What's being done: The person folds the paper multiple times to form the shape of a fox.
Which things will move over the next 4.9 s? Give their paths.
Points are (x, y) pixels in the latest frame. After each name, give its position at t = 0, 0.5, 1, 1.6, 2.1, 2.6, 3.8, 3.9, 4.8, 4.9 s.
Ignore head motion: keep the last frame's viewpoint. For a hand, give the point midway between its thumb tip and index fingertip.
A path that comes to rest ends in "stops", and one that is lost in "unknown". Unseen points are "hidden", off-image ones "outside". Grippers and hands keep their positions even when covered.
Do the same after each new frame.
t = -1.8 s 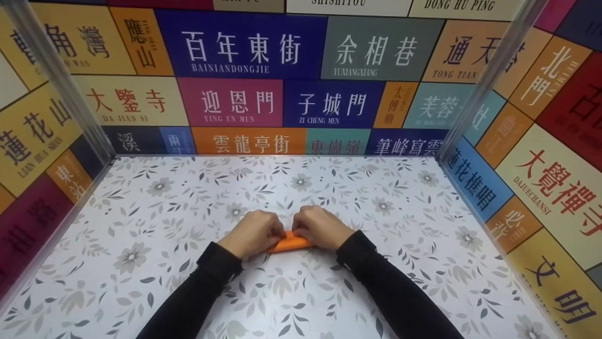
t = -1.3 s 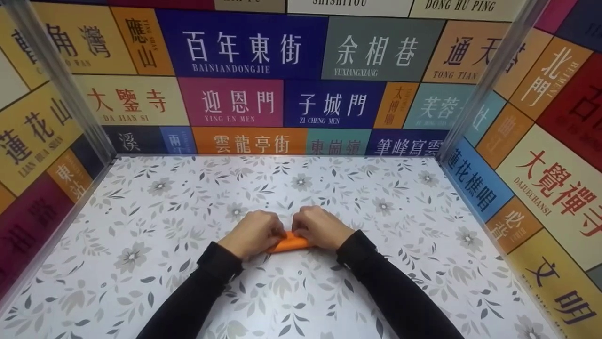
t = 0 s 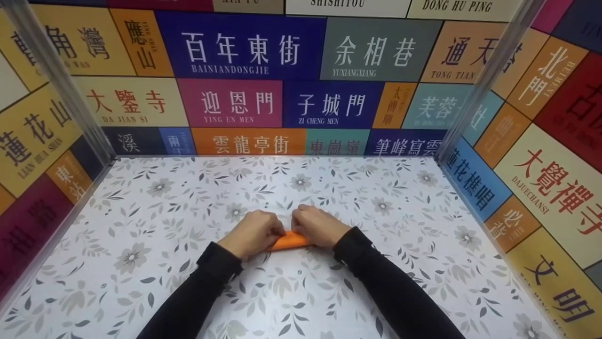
left hand: (288, 231) (291, 228) (299, 231) (300, 240) (297, 243) (293, 244) (288, 247) (288, 247) (294, 245) (294, 245)

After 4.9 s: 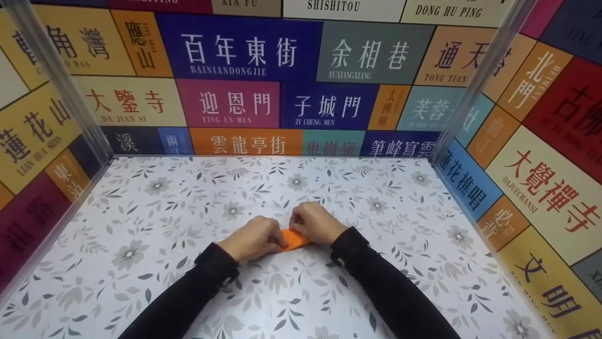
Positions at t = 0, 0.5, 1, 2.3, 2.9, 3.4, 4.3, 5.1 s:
right hand: (299, 221) (303, 221) (296, 241) (300, 242) (309, 242) (322, 238) (332, 239) (332, 230)

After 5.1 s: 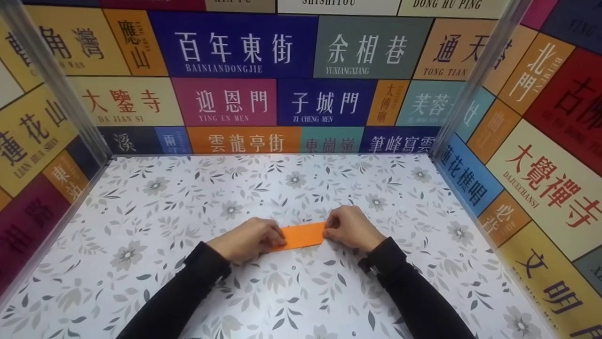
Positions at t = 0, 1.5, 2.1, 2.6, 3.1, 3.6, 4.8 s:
orange origami paper: (293, 236) (293, 237) (293, 231) (297, 209) (303, 202) (308, 203) (310, 207)
left hand: (284, 242) (295, 226) (294, 219) (292, 203) (297, 202) (301, 207) (306, 211)
right hand: (330, 228) (316, 238) (319, 230) (325, 210) (322, 203) (315, 208) (317, 207)

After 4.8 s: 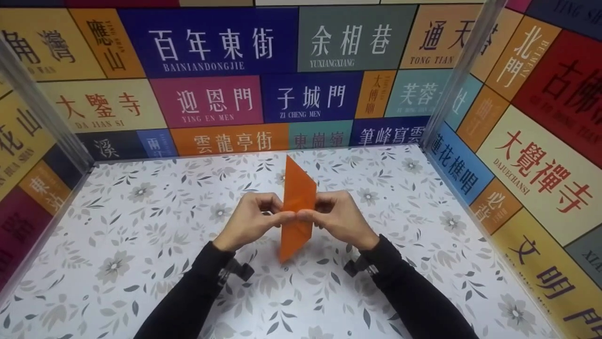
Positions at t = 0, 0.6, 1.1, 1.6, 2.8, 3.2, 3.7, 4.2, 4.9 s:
orange origami paper: (298, 207) (298, 208) (297, 213) (298, 214) (295, 213) (294, 208) (291, 206) (289, 206) (283, 199)
left hand: (295, 211) (293, 212) (293, 214) (293, 216) (291, 213) (290, 209) (286, 206) (285, 203) (279, 197)
right hand: (306, 207) (310, 205) (314, 202) (314, 197) (312, 200) (307, 206) (303, 213) (302, 217) (300, 220)

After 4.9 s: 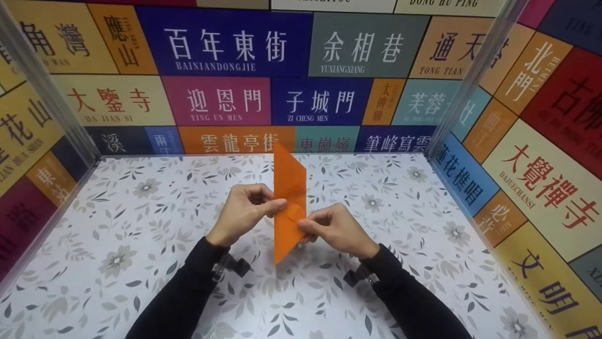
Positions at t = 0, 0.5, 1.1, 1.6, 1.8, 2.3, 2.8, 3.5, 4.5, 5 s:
orange origami paper: (290, 202) (289, 201) (286, 198) (293, 209) (293, 211) (288, 223) (288, 233) (289, 238) (295, 240) (296, 238)
left hand: (286, 199) (286, 196) (283, 196) (290, 206) (291, 208) (290, 216) (289, 223) (283, 223) (293, 240) (293, 240)
right hand: (306, 223) (307, 223) (308, 219) (316, 204) (319, 202) (323, 196) (325, 204) (330, 217) (333, 218) (336, 214)

